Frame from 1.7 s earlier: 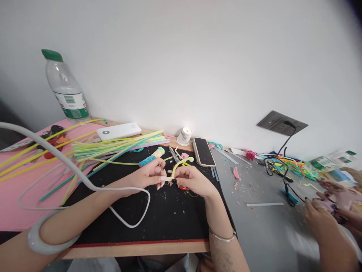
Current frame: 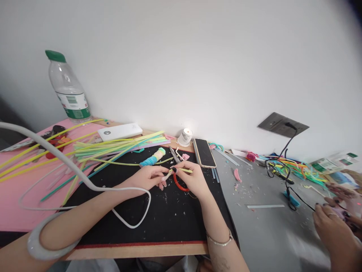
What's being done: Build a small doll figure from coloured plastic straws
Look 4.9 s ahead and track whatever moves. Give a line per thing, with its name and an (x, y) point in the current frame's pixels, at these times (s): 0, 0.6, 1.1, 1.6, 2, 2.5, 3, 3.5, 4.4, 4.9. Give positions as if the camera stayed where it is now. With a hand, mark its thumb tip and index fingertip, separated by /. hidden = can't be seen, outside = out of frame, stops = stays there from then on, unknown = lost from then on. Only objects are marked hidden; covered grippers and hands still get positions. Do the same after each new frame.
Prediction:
left hand: (168, 179)/(171, 173) (166, 171)/(167, 167) (164, 169)/(167, 163) (166, 175)/(170, 171) (168, 177)/(167, 170) (170, 183)/(169, 176) (165, 177)/(170, 176) (165, 174)/(168, 171) (169, 172)/(169, 170) (164, 172)/(158, 179)

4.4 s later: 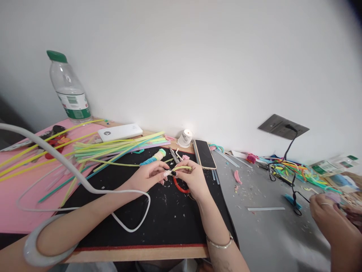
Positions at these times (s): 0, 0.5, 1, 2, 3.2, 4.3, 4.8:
yellow pipe cleaner doll piece: (172, 171) (169, 174) (166, 175) (164, 167) (168, 171) (167, 175) (169, 180)
left hand: (169, 173)/(168, 172) (163, 173)/(158, 181) (165, 173)/(161, 181) (163, 161)/(160, 167) (168, 167)/(163, 175) (165, 174)/(168, 174) (166, 177)/(166, 183)
right hand: (173, 173)/(177, 168) (175, 172)/(171, 169) (173, 172)/(169, 173) (167, 175)/(167, 173) (172, 176)/(171, 171) (171, 177)/(168, 177) (173, 178)/(175, 179)

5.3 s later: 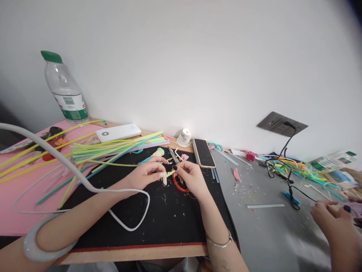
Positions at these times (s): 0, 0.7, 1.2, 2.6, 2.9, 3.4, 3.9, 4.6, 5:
yellow pipe cleaner doll piece: (168, 175) (167, 180) (165, 174) (167, 173) (166, 170) (162, 167) stops
left hand: (166, 173)/(164, 181) (166, 177)/(163, 184) (166, 170)/(164, 176) (168, 170)/(168, 175) (165, 167)/(165, 172) (160, 161)/(157, 170) stops
right hand: (175, 167)/(176, 174) (175, 170)/(177, 173) (171, 169)/(170, 173) (171, 170)/(165, 174) (169, 171)/(164, 173) (164, 174)/(159, 174) (169, 172)/(164, 174) (168, 172)/(165, 176) (169, 172)/(166, 170)

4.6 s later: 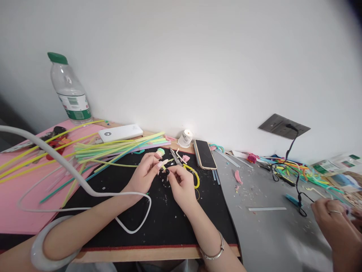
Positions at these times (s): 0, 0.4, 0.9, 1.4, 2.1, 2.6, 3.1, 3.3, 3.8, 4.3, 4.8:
yellow pipe cleaner doll piece: (164, 166) (164, 166) (166, 164) (168, 170) (172, 182) (170, 177) (170, 173) (170, 172) (170, 175) stops
left hand: (162, 163)/(159, 172) (162, 163)/(157, 172) (164, 164)/(160, 171) (167, 170)/(165, 175) (170, 182)/(168, 187) (168, 177)/(167, 183) (168, 175)/(170, 173) (166, 163)/(164, 173) (169, 168)/(162, 180) (169, 173)/(163, 182) (168, 174)/(165, 184)
right hand: (170, 173)/(166, 177) (171, 173)/(168, 171) (171, 172)/(168, 169) (176, 170)/(172, 170) (173, 172)/(174, 175) (174, 171)/(175, 175) (177, 168)/(176, 170) (178, 169)/(174, 169) (173, 173)/(166, 175) (173, 171)/(173, 174) (171, 171)/(176, 175)

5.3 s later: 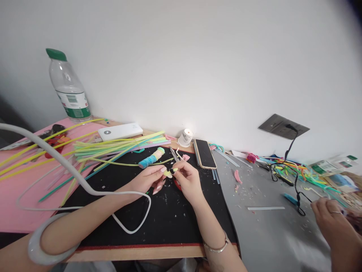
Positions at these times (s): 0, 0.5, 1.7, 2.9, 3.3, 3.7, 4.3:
yellow pipe cleaner doll piece: (169, 174) (169, 174) (169, 176) (172, 184) (171, 174) stops
left hand: (170, 169)/(164, 179) (169, 170)/(162, 181) (171, 176)/(165, 183) (168, 181)/(169, 189) (170, 170)/(164, 181) (169, 168)/(163, 179) (171, 174)/(166, 178)
right hand: (173, 170)/(174, 173) (173, 170)/(174, 174) (175, 171)/(175, 175) (173, 180)/(181, 185) (180, 169)/(180, 177) (177, 171)/(179, 181) (177, 170)/(182, 181)

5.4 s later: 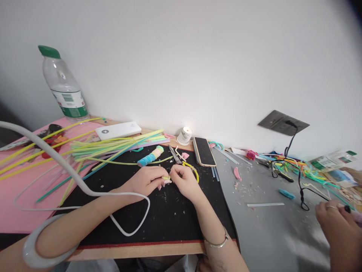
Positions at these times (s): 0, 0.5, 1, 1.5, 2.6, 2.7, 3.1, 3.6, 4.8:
yellow pipe cleaner doll piece: (167, 179) (168, 170) (167, 168) (165, 166) (168, 175) (168, 175) (167, 175) (167, 171) (168, 171)
left hand: (166, 177)/(164, 186) (170, 167)/(164, 180) (166, 163)/(160, 177) (165, 166)/(166, 168) (168, 177)/(164, 181) (169, 178)/(166, 181) (167, 176)/(163, 182) (167, 173)/(164, 178) (167, 172)/(165, 177)
right hand: (171, 171)/(178, 180) (175, 168)/(174, 176) (168, 171)/(166, 173) (173, 168)/(173, 173) (171, 170)/(170, 171) (172, 170)/(171, 172) (173, 169)/(174, 176) (173, 165)/(173, 171) (173, 167)/(171, 170)

